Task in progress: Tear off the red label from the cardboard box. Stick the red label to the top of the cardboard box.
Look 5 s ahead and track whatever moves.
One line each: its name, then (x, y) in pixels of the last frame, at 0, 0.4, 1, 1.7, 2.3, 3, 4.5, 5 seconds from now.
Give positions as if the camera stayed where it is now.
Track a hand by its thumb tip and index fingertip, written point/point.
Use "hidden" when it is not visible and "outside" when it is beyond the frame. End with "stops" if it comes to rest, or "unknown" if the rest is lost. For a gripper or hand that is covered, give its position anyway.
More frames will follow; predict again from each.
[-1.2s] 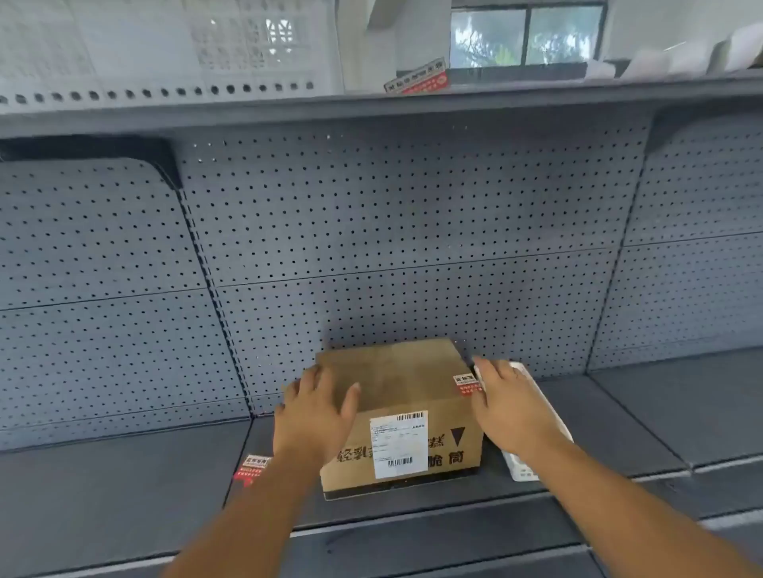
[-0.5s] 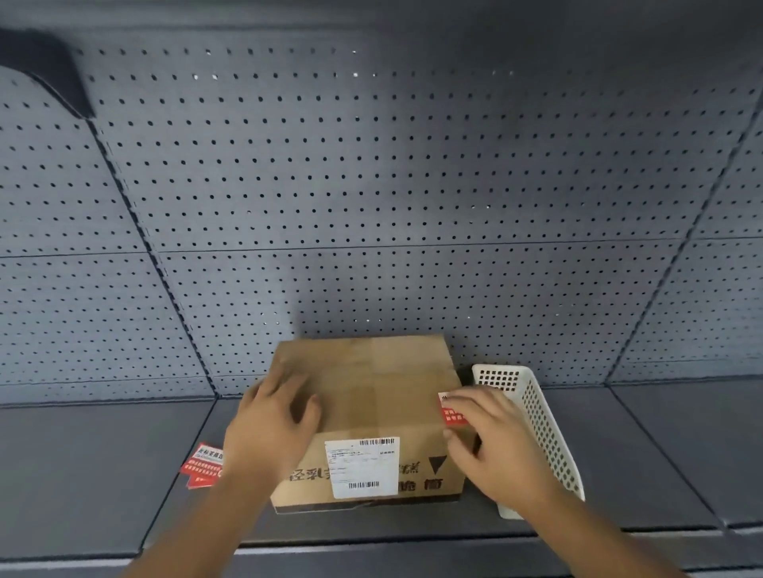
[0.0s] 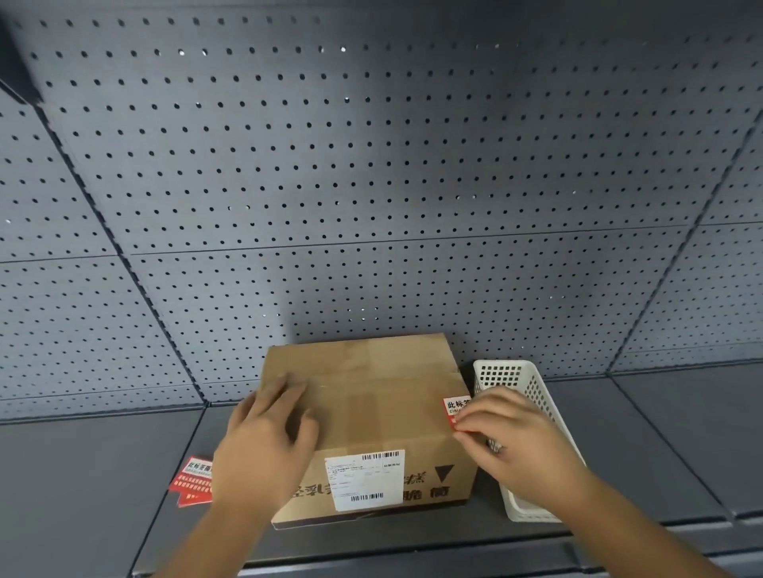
red and white label: (459, 411) (459, 408) (479, 404) (496, 408) (516, 404) (411, 356) (359, 368) (358, 377)
left hand: (309, 413)/(305, 383) (307, 415)/(305, 383) (306, 415)/(305, 385) (309, 416)/(305, 387) (309, 417)/(305, 386) (326, 386)/(332, 380) (333, 356)/(325, 380) (334, 368)/(323, 387)
right hand: (458, 437)/(456, 431) (469, 424)/(468, 426) (498, 407)/(495, 419) (527, 413)/(522, 428) (541, 405)/(532, 413) (424, 355)/(422, 362) (378, 350)/(391, 376) (378, 364)/(399, 383)

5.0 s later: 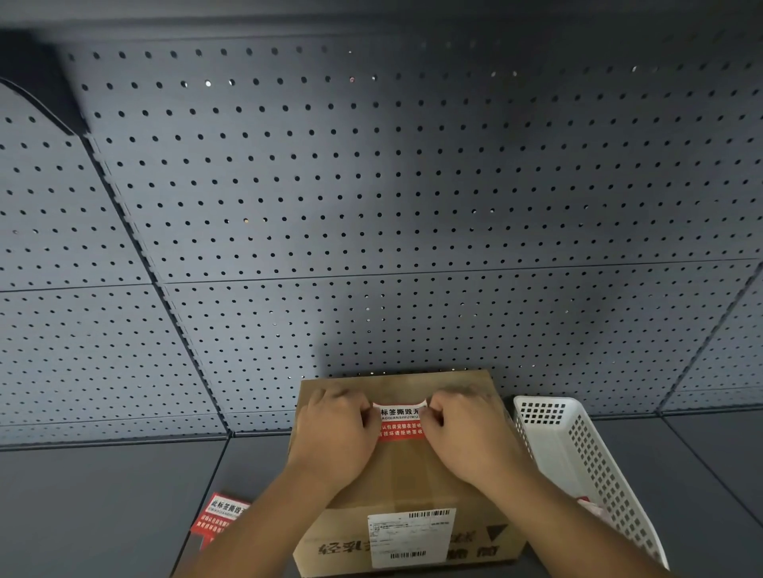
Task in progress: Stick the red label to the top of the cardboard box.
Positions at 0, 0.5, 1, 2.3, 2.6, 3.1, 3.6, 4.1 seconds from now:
left hand: (373, 409)/(363, 431) (375, 408)/(369, 410) (371, 419)/(399, 402) (406, 525)/(384, 427) (406, 523)/(391, 428) (416, 527)/(387, 438) (413, 526)/(375, 446) (417, 520)/(383, 434)
right hand: (422, 407)/(447, 431) (421, 407)/(436, 412) (415, 420)/(404, 399) (431, 446)/(422, 421) (431, 452)/(432, 429) (423, 465)/(416, 426) (443, 459)/(437, 438) (447, 466)/(438, 434)

